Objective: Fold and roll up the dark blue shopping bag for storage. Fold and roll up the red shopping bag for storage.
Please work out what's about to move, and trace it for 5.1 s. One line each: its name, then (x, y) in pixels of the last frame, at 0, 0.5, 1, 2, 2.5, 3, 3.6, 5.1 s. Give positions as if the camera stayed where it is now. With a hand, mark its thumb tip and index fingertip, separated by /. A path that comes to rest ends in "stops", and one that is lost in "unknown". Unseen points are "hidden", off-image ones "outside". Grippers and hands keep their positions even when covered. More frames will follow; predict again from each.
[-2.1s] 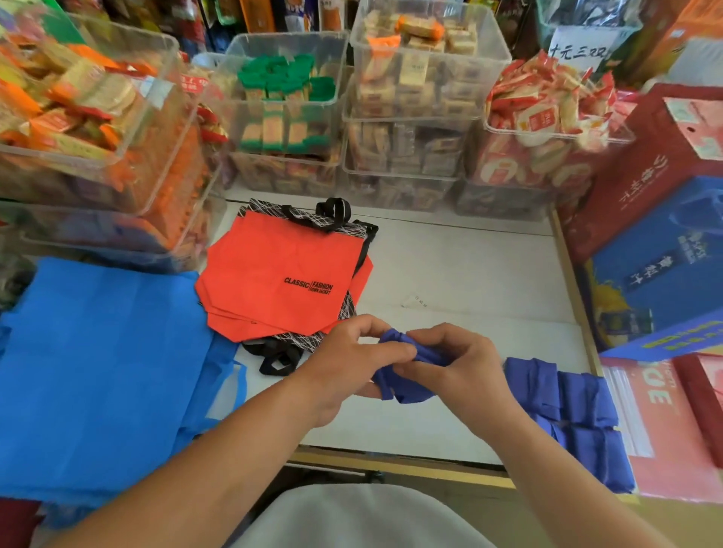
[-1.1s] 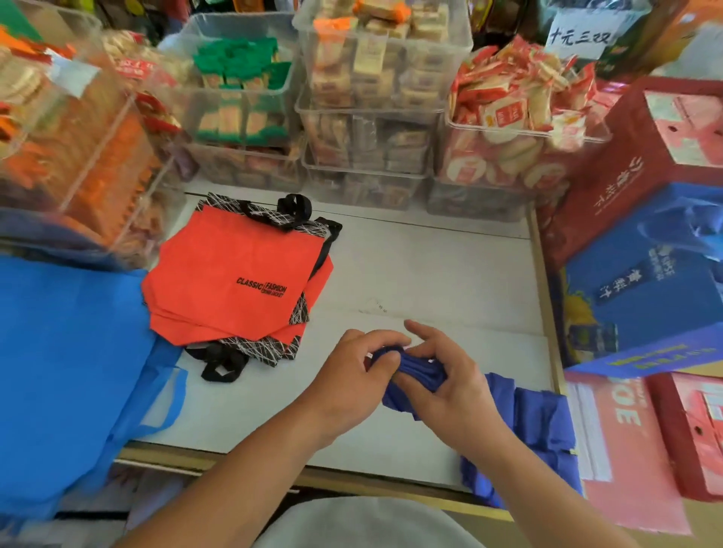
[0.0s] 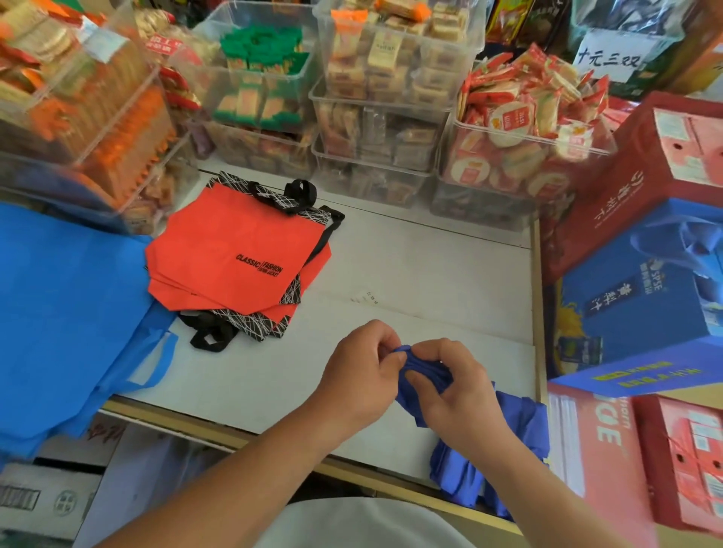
dark blue folded shopping bag: (420, 380) (427, 372) (433, 360) (473, 367) (499, 366) (508, 365) (506, 357) (525, 366)
red shopping bag with black handles: (236, 245) (236, 245) (236, 245) (236, 245) (236, 245) (236, 245) (236, 245) (249, 256)
left hand: (397, 350)/(399, 350) (402, 344)/(409, 340) (411, 332)/(420, 334) (478, 356)/(471, 340) (505, 360)/(503, 354) (513, 350)/(498, 354) (506, 345)/(489, 329) (243, 311)/(251, 294)
right hand: (414, 376)/(412, 356) (409, 361)/(426, 343) (425, 362)/(422, 340) (499, 368)/(489, 367) (554, 386)/(545, 388) (571, 432)/(564, 432) (563, 419)/(557, 415) (255, 306)/(249, 307)

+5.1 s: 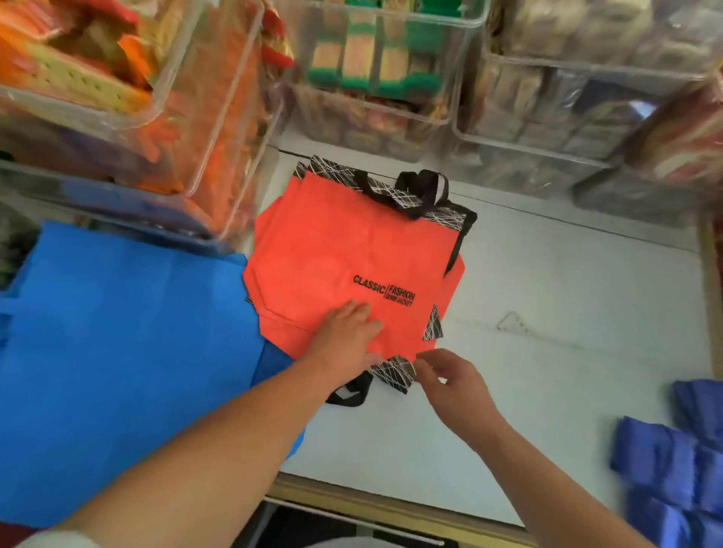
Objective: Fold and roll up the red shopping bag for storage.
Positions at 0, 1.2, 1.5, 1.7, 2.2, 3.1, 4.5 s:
red shopping bag with black handles: (352, 266) (447, 401) (450, 438) (455, 446) (453, 447) (452, 438) (465, 423)
left hand: (381, 354)/(379, 326) (413, 483)/(400, 467) (402, 434)/(397, 435) (426, 473)/(437, 425) (436, 487)/(434, 433) (458, 489)/(446, 431) (472, 448)/(460, 407)
right hand: (419, 363)/(411, 364) (562, 465)/(545, 443) (551, 447)/(549, 443) (553, 468)/(541, 448) (546, 421)/(509, 392) (532, 442)/(547, 402) (514, 445)/(547, 407)

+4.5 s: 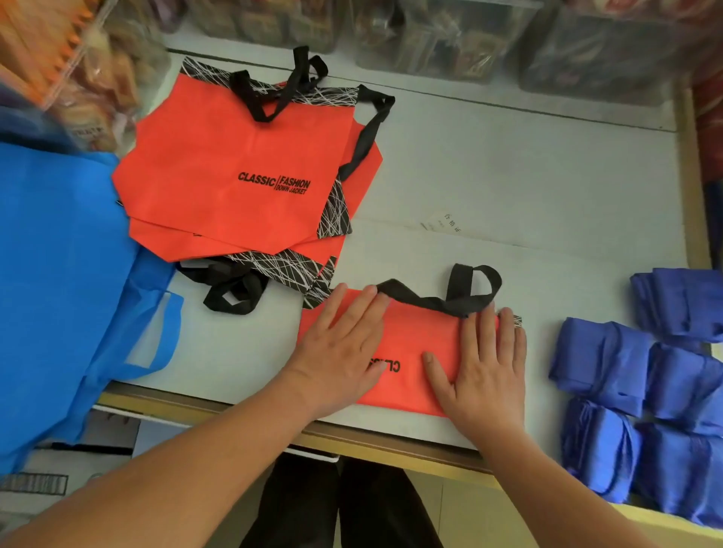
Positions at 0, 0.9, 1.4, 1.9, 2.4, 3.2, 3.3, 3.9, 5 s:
red shopping bag with black handles: (409, 354) (409, 351) (420, 358) (406, 354) (403, 354) (433, 364) (432, 365) (427, 367) (394, 344)
left hand: (380, 358)/(369, 315) (395, 341)/(392, 270) (423, 359)/(418, 305) (395, 372)/(401, 308) (361, 408)/(371, 357) (385, 340)/(403, 320) (388, 340)/(396, 328) (417, 315)/(413, 305) (334, 374)/(336, 356)
right hand: (432, 354)/(475, 312) (429, 350)/(474, 306) (457, 389)/(479, 351) (421, 370)/(435, 315) (412, 387)/(424, 333) (416, 367)/(456, 315) (415, 368)/(451, 319) (418, 369)/(460, 311) (422, 411)/(431, 363)

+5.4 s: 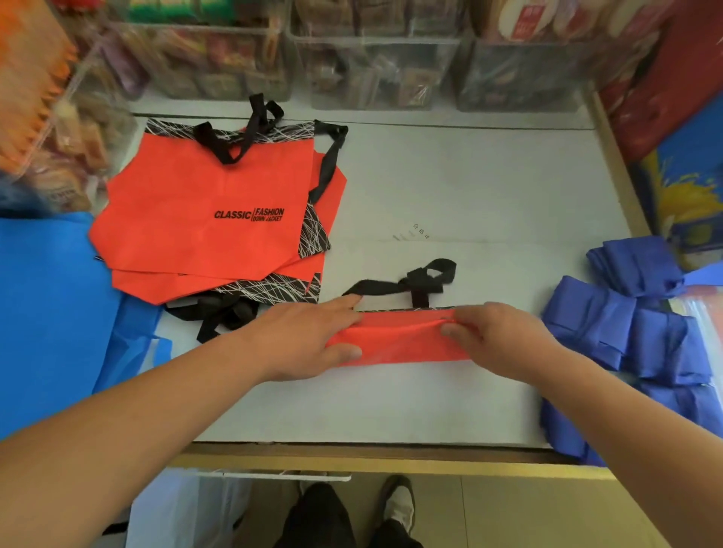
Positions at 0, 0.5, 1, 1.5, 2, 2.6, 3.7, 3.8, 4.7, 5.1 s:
red shopping bag with black handles: (395, 337) (390, 322) (394, 323) (405, 311) (418, 310) (430, 320) (427, 316) (425, 312) (452, 264) (443, 265)
left hand: (358, 350)/(366, 313) (350, 309)/(359, 278) (362, 330)/(347, 261) (414, 324)/(401, 275) (422, 318)/(410, 272) (419, 312)/(401, 306) (404, 393)/(408, 373) (405, 368)/(397, 376) (427, 257)/(416, 268) (424, 264)/(436, 242)
right hand: (445, 321)/(448, 324) (440, 300)/(439, 290) (455, 297)/(459, 301) (528, 305)/(544, 280) (561, 337)/(565, 292) (444, 286)/(449, 255) (411, 316)/(421, 278) (411, 316)/(420, 291) (476, 251)/(477, 259) (463, 245)/(475, 217)

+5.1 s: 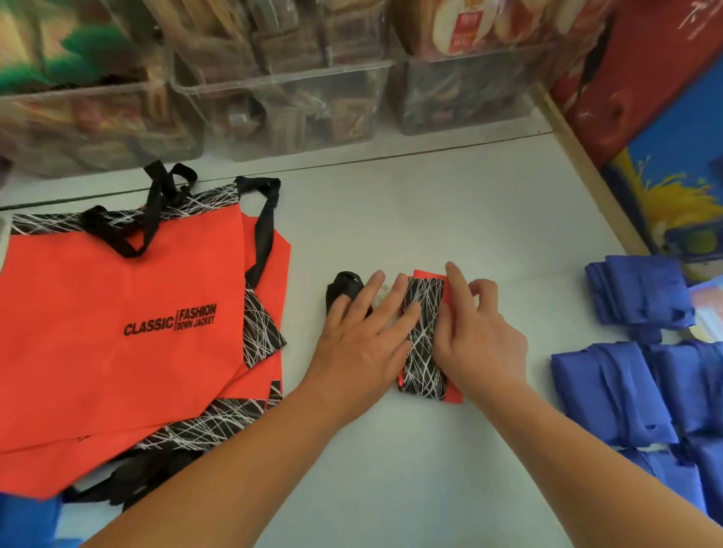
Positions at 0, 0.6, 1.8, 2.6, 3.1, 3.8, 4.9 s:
red shopping bag with black handles: (428, 336) (433, 335) (427, 363) (423, 358) (430, 385) outside outside
left hand: (405, 340)/(413, 307) (424, 351)/(417, 308) (411, 387)/(405, 377) (414, 346)/(407, 312) (420, 388)/(402, 338) outside/(442, 458) unknown
right hand: (445, 306)/(452, 268) (453, 288)/(451, 283) (422, 325)/(416, 316) (431, 324)/(425, 329) (436, 341)/(437, 345) (482, 477)/(491, 474) outside/(363, 539)

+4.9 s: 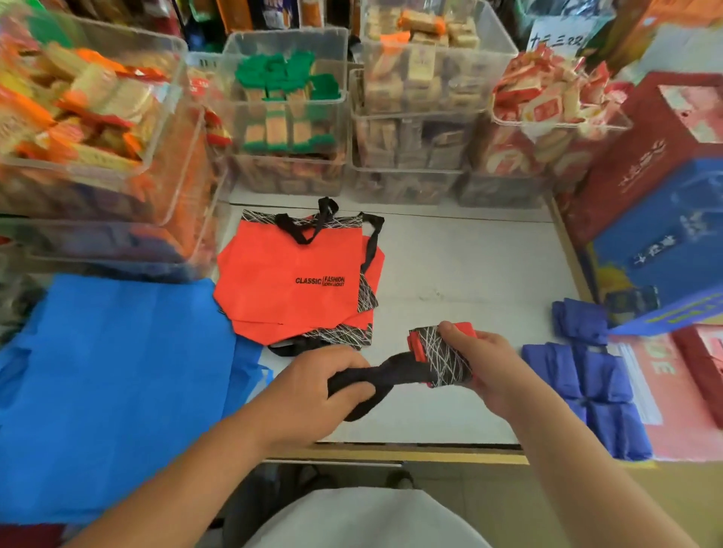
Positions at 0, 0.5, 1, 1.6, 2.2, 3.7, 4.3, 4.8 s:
red shopping bag with black handles: (442, 355) (477, 390) (457, 388) (440, 384) (433, 382) (433, 385) (442, 392) (448, 393)
left hand: (366, 383)/(370, 382) (379, 352)/(383, 360) (380, 378)/(383, 386) (376, 377)/(379, 385) (373, 419)/(379, 408) (389, 380)/(392, 393) (393, 376)/(398, 389) (430, 366)/(433, 381)
right hand: (439, 328)/(436, 341) (475, 373)/(465, 378) (456, 377)/(462, 377) (419, 387)/(439, 386) (412, 386)/(436, 382) (415, 392)/(435, 385) (435, 390)/(452, 386) (452, 401)/(442, 389)

